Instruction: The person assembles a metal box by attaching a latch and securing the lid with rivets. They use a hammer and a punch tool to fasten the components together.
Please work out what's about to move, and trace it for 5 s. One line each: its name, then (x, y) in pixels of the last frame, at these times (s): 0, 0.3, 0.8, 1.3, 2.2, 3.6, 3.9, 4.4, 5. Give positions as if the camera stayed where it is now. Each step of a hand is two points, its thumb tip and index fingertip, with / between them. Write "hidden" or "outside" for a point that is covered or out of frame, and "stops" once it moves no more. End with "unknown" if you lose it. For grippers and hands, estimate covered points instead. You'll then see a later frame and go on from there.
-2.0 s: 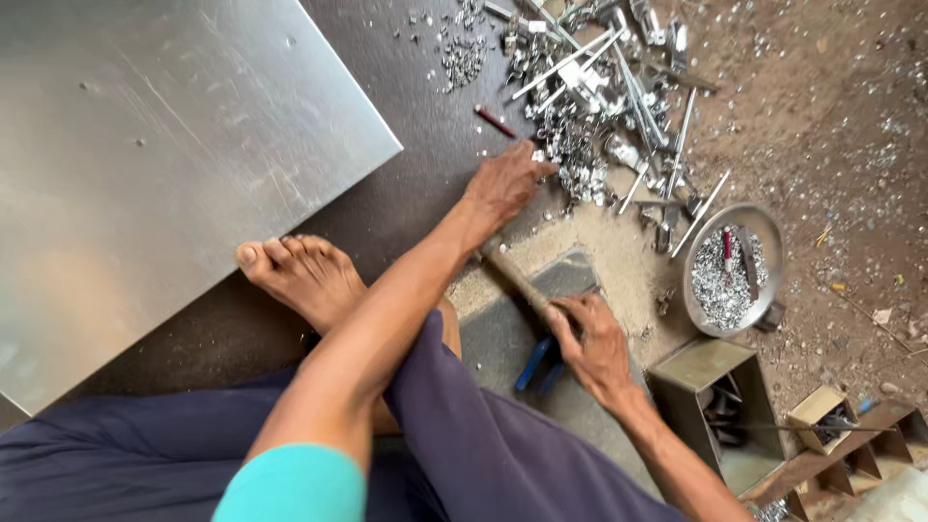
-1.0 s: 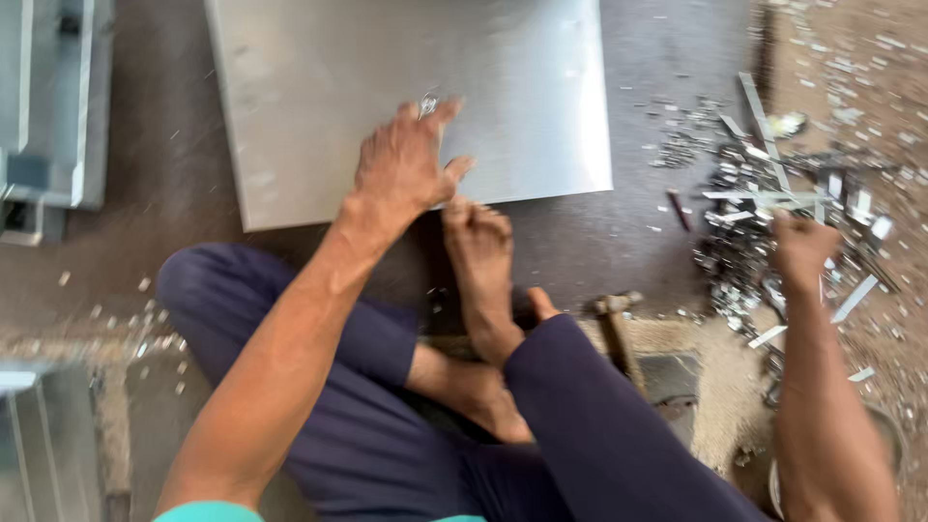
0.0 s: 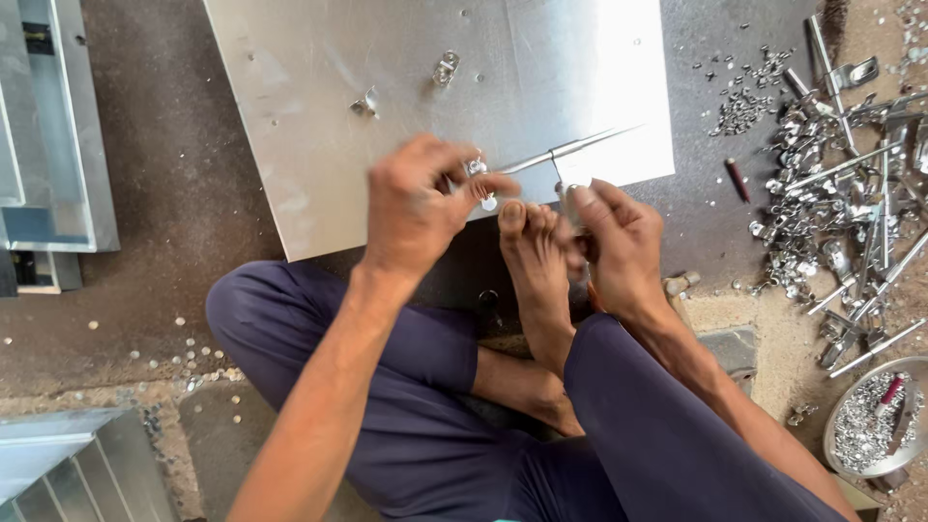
steel latch bolt with hasp: (563, 152) (529, 225) (524, 221) (481, 133) (470, 173) (471, 166) (467, 167) stops
small steel bolt bracket: (478, 177) (507, 247) (507, 241) (450, 145) (478, 199) (469, 193) (465, 195) (452, 193) (452, 193)
small steel bolt bracket: (445, 68) (474, 68) (523, 188) (501, 115) (458, 154) (447, 106) (440, 111) (413, 117) (413, 117)
small steel latch staple: (365, 104) (372, 104) (382, 104) (494, 197) (511, 177) (511, 165) stops
short dark red marking pen: (737, 180) (737, 180) (737, 180) (737, 180) (737, 180) (761, 121) (665, 148) (494, 196) (481, 196)
left hand: (476, 161)/(469, 138) (452, 54)/(459, 58) (431, 135)/(411, 148) (481, 224)/(490, 209) (461, 212)/(458, 198) (479, 188)/(451, 71) (477, 187)/(452, 78) (474, 178)/(445, 83) (473, 174)/(445, 83)
right hand: (583, 198)/(564, 200) (569, 226)/(559, 241) (565, 222)/(541, 234) (523, 185)/(495, 166) (514, 191)/(493, 160) (731, 137)/(752, 116) (702, 124)/(714, 121) (486, 200)/(482, 187) (475, 202)/(471, 189)

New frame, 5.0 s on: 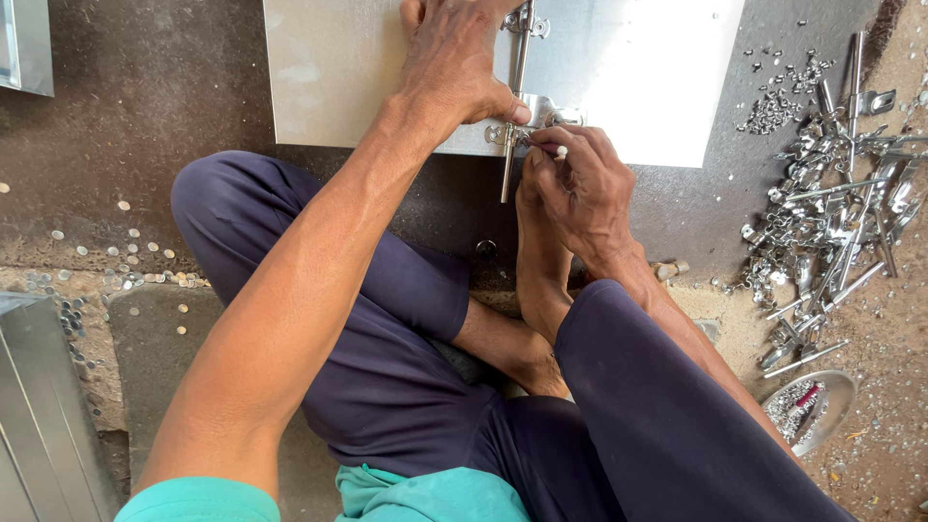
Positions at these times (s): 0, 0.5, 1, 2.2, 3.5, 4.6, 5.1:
steel latch bolt with hasp: (519, 104) (520, 100) (517, 99) (514, 100) (506, 105) (511, 108) (404, 89)
small steel latch staple: (566, 116) (566, 116) (566, 116) (566, 116) (566, 116) (572, 131) (577, 144)
short dark red marking pen: (547, 146) (519, 145) (588, 26) (527, 19) (637, 153) (613, 123) (689, 180)
left hand: (527, 121)/(533, 4) (525, 117)/outside (518, 120)/(532, 0) (521, 119)/(529, 10) (563, 153)/(564, 115) (566, 140)/(571, 110) (436, 67)/(445, 2)
right hand: (537, 152)/(537, 136) (515, 147)/(514, 126) (581, 31)/(582, 20) (525, 25)/(524, 10) (626, 147)/(629, 136) (596, 133)/(598, 117) (631, 221)/(646, 204)

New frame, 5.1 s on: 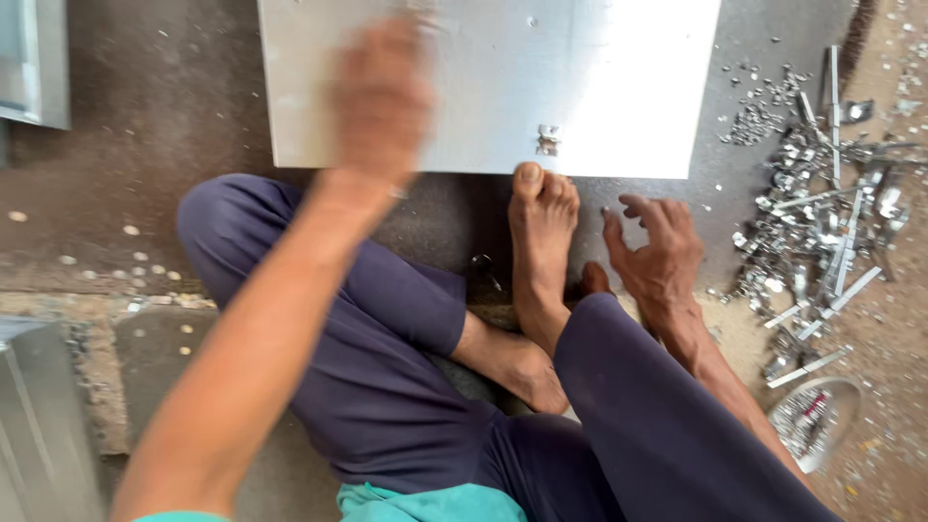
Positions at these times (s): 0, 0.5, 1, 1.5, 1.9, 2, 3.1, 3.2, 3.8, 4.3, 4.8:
sheet metal box lid: (486, 43) (486, 43) (535, 41) (525, 51) stops
wooden-handled hammer: hidden (723, 361) (723, 361) (723, 361) (723, 361) (713, 338) (916, 356) outside hidden outside outside
steel latch bolt with hasp: (371, 97) (226, 80) stops
small steel latch staple: (547, 141) (670, 216) (687, 192) stops
short dark red marking pen: (629, 162) (680, 195) stops
round-headed steel punch: (483, 268) (483, 268) (483, 268) (483, 268) (488, 256) (489, 255) (510, 125) (510, 118) (512, 121) (539, 129) (553, 134)
left hand: (406, 74)/(409, 12) (277, 120)/(293, 147) (395, 90)/(423, 113) (399, 152)/(412, 147) (504, 254)/(497, 261) (503, 274)/(505, 275) (529, 142)/(533, 128) (525, 143)/(527, 133) (525, 143)/(525, 130) (560, 146)/(562, 136) (567, 136)/(568, 133)
right hand: (604, 211)/(616, 194) (671, 208)/(680, 202) (763, 139)/(763, 166) (689, 163)/(683, 182) (670, 288)/(694, 275) (647, 340)/(684, 333) (650, 303)/(647, 275) (672, 317)/(659, 294) (675, 305)/(672, 271) (735, 338)/(717, 331) (683, 317)/(686, 280)

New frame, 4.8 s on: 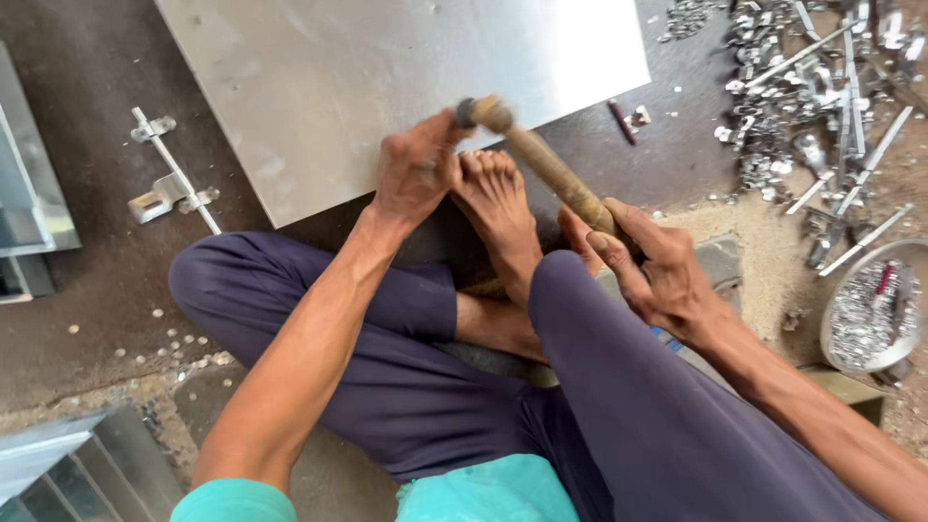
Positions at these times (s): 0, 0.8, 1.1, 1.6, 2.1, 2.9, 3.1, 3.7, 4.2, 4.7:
wooden-handled hammer: (551, 171) (611, 105) (631, 107) (827, 64) (647, 117) (494, 83) (432, 118) (440, 75) (537, 9) (485, 89)
round-headed steel punch: (465, 116) (483, 77) (460, 57) (499, 89) (512, 81) (193, 108) (298, 26) (397, 47) (407, 35) (428, 51)
left hand: (456, 116)/(459, 112) (494, 87)/(492, 73) (487, 81)/(493, 73) (499, 111)/(500, 86) (510, 98)/(512, 86) (209, 116)/(210, 96) (326, 44)/(341, 39) (401, 61)/(398, 49) (419, 53)/(420, 43) (438, 59)/(436, 46)
right hand: (615, 244)/(608, 207) (643, 218)/(640, 206) (636, 222)/(634, 193) (718, 231)/(703, 229) (662, 224)/(657, 206) (573, 162)/(575, 165) (519, 189)/(525, 166) (541, 164)/(533, 161) (597, 150)/(582, 140) (579, 168)/(564, 153)

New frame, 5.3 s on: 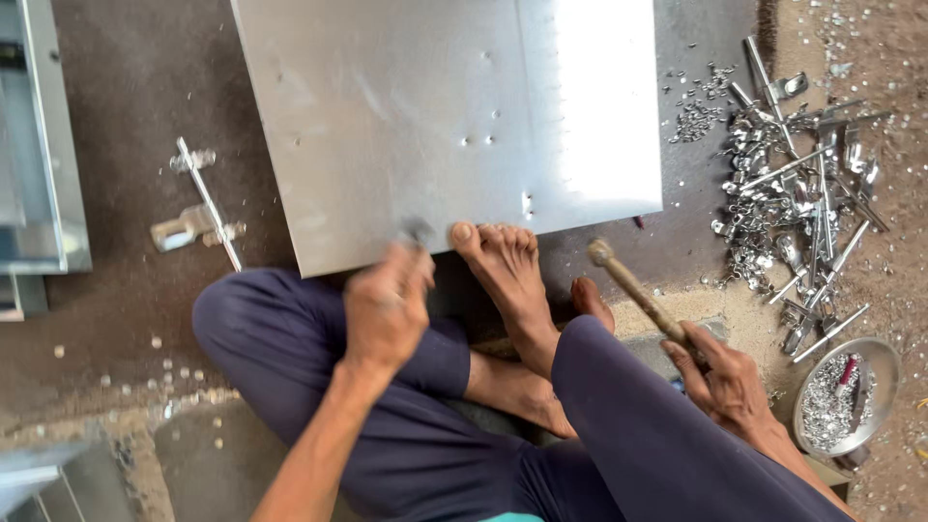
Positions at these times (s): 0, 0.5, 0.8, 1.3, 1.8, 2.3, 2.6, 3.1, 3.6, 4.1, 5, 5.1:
sheet metal box lid: (450, 109) (440, 110) (415, 109) (415, 109) (415, 109) (415, 109) (415, 109) (415, 109) (415, 109) (430, 138) (400, 132) (388, 137)
wooden-handled hammer: (645, 302) (630, 295) (620, 290) stops
steel latch bolt with hasp: (207, 207) (196, 204) (184, 214) (214, 220) stops
small steel bolt bracket: (223, 235) (213, 232) (207, 231) (130, 252) (443, 226) (487, 201) (489, 214) (492, 239) (456, 206) hidden hidden hidden
round-headed steel punch: (415, 239) (442, 291) (457, 321) stops
left hand: (419, 249)/(418, 258) (214, 214)/(109, 208) (203, 243)/(167, 220) (149, 246)/(115, 229) (457, 250)/(449, 226) (489, 235)/(490, 210) (480, 246)/(476, 225) (476, 261)/(480, 241) (431, 211)/(425, 200) (339, 275)/(345, 252) (400, 266)/(408, 256) (431, 240)/(439, 246)
right hand: (666, 348)/(671, 330) (589, 229)/(586, 220) (709, 172)/(705, 161) (683, 114)/(688, 112) (696, 58)/(691, 62) (503, 229)/(507, 211) (530, 206)/(520, 197) (500, 238)/(493, 228) (476, 211)/(478, 200) (459, 266)/(452, 233) (493, 214)/(478, 217) (511, 222)/(475, 226)

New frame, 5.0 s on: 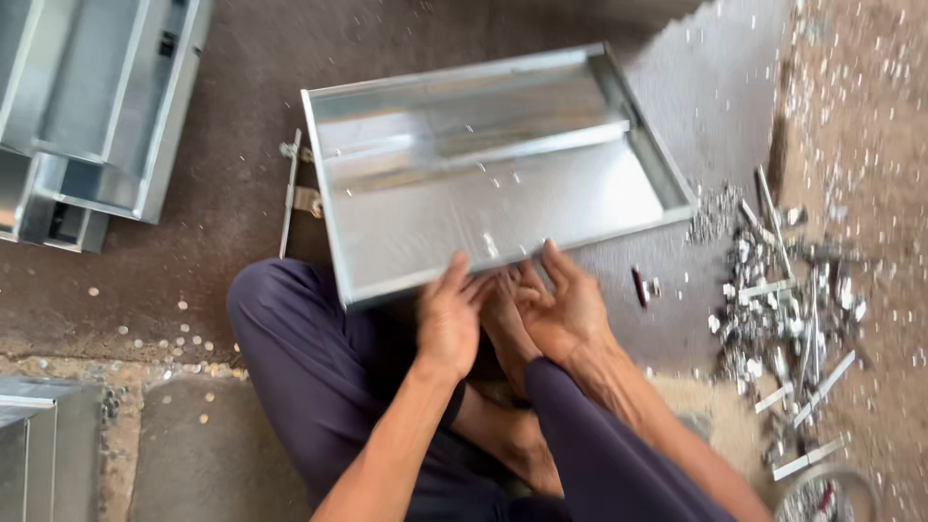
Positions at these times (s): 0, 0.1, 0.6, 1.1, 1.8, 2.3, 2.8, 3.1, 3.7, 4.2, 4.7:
sheet metal box lid: (486, 171) (475, 173) (469, 127) (472, 140) (437, 153) (456, 158) (454, 158) (448, 155) (466, 136) (485, 155) (499, 149)
wooden-handled hammer: (573, 317) (573, 317) (573, 317) (573, 317) (599, 351) (557, 280) (765, 351) (764, 373) (629, 161) (625, 174) (613, 221)
dark iron anvil block: hidden hidden (521, 238) (502, 230) (502, 230) (502, 230) (502, 230) (502, 230) (502, 230) hidden hidden
left hand: (462, 267)/(468, 262) (492, 253)/(494, 262) (469, 178)/(480, 185) (478, 212)/(471, 221) (461, 243)/(449, 228) (468, 235)/(457, 222) (471, 241)/(460, 228) (469, 240)/(454, 224) (435, 215)/(450, 216) (502, 243)/(501, 247) (489, 241)/(475, 225)
right hand: (548, 243)/(531, 247) (560, 254)/(527, 253) (486, 273)/(531, 200) (600, 212)/(593, 207) (606, 376)/(630, 347) (580, 332)/(584, 341) (472, 300)/(475, 284) (450, 306)/(442, 285) (600, 232)/(614, 252) (571, 236)/(594, 232) (607, 280)/(598, 295)

